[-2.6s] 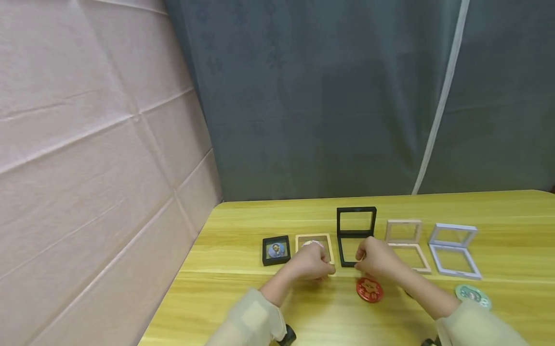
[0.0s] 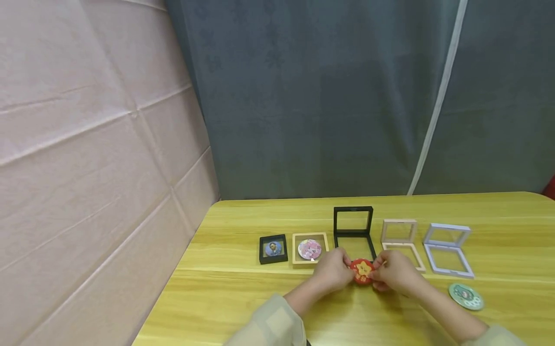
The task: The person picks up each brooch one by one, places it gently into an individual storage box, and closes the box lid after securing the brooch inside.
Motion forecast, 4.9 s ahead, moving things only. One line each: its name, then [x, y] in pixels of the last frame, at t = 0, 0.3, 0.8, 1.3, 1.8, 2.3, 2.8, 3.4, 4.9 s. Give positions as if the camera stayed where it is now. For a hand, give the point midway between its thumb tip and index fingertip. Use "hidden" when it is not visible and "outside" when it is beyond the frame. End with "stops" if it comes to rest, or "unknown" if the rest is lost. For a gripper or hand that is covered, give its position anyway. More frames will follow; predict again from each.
red round brooch with yellow star: [362, 271] [360, 263] [357, 252] [353, 247] [352, 245] [352, 245] [353, 244] stops
left hand: [351, 274] [352, 266] [349, 253] stops
right hand: [375, 278] [372, 270] [368, 258] [364, 253] [361, 251] [362, 250] [362, 250] [364, 250] [370, 256]

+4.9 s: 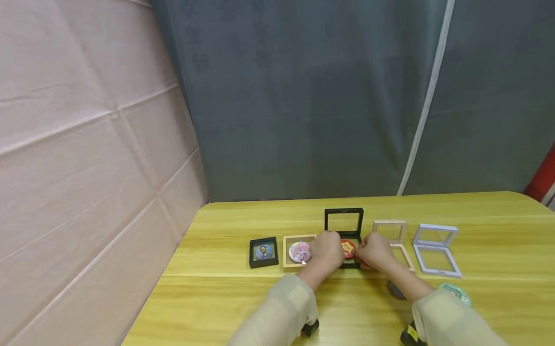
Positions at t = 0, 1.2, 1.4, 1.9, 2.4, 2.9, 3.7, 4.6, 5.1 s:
large black hinged display box: [344, 237] [344, 239] [345, 239] [345, 240] [346, 242] [346, 245] [347, 249] stops
left hand: [338, 252] [330, 220] [331, 221] [332, 225] [336, 225] [336, 229] [337, 234] [337, 242] [339, 245]
right hand: [360, 258] [362, 270] stops

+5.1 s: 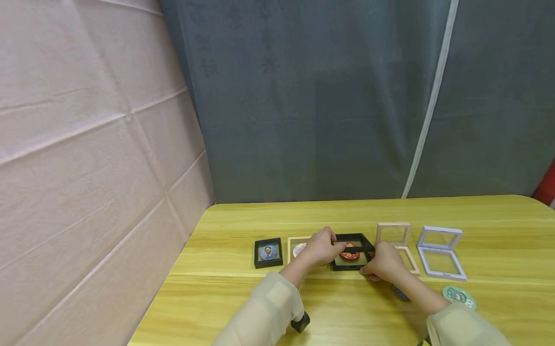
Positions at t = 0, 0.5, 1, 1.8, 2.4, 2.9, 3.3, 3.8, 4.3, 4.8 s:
left hand: [343, 246] [342, 246] [344, 261] [343, 259] [343, 262] [343, 258] [375, 276] [398, 293] [397, 296] [394, 291]
right hand: [368, 272] [367, 271] [367, 272] [366, 273] [366, 273] [374, 269] [400, 275] [418, 291] stops

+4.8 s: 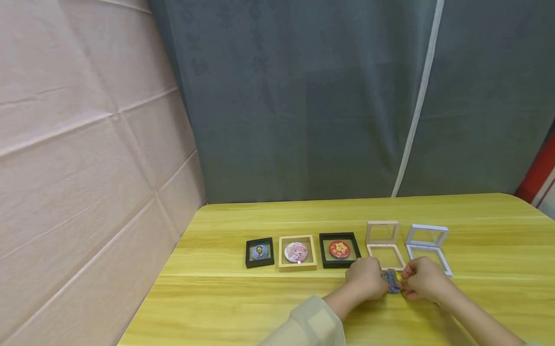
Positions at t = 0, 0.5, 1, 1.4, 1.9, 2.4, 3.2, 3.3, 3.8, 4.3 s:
blue and yellow round brooch: [393, 282] [391, 276] [390, 266] [389, 261] [388, 253] stops
left hand: [382, 288] [380, 281] [381, 272] [379, 267] [378, 259] [379, 256] [382, 259] stops
right hand: [406, 288] [404, 281] [403, 273] [400, 267] [400, 259] stops

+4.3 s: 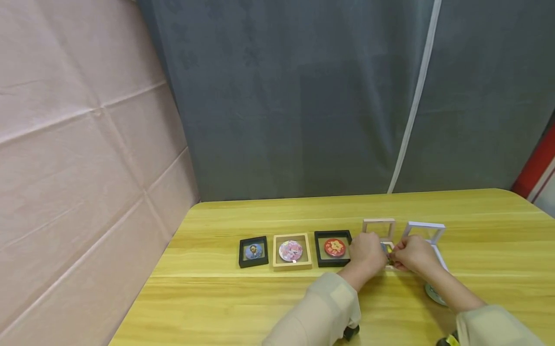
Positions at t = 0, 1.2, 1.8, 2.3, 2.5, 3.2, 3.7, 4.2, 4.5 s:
left hand: [382, 256] [363, 229] [372, 233] [375, 235] [379, 236] [378, 247] [382, 260] [382, 256] [383, 261]

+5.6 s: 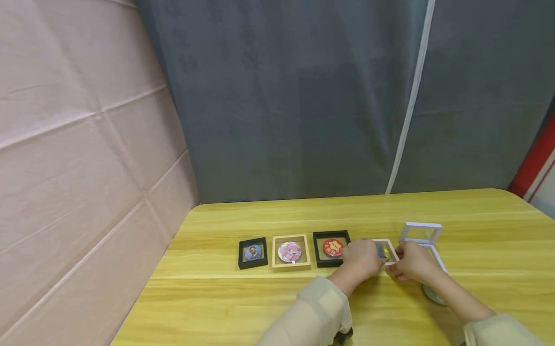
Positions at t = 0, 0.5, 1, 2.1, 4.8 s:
mint green round brooch: [436, 293] [436, 293] [436, 293] [436, 292] [427, 252]
left hand: [380, 263] [379, 254] [409, 285] [432, 294] [419, 260]
right hand: [393, 269] [409, 269] [448, 283] [450, 298] [438, 262]

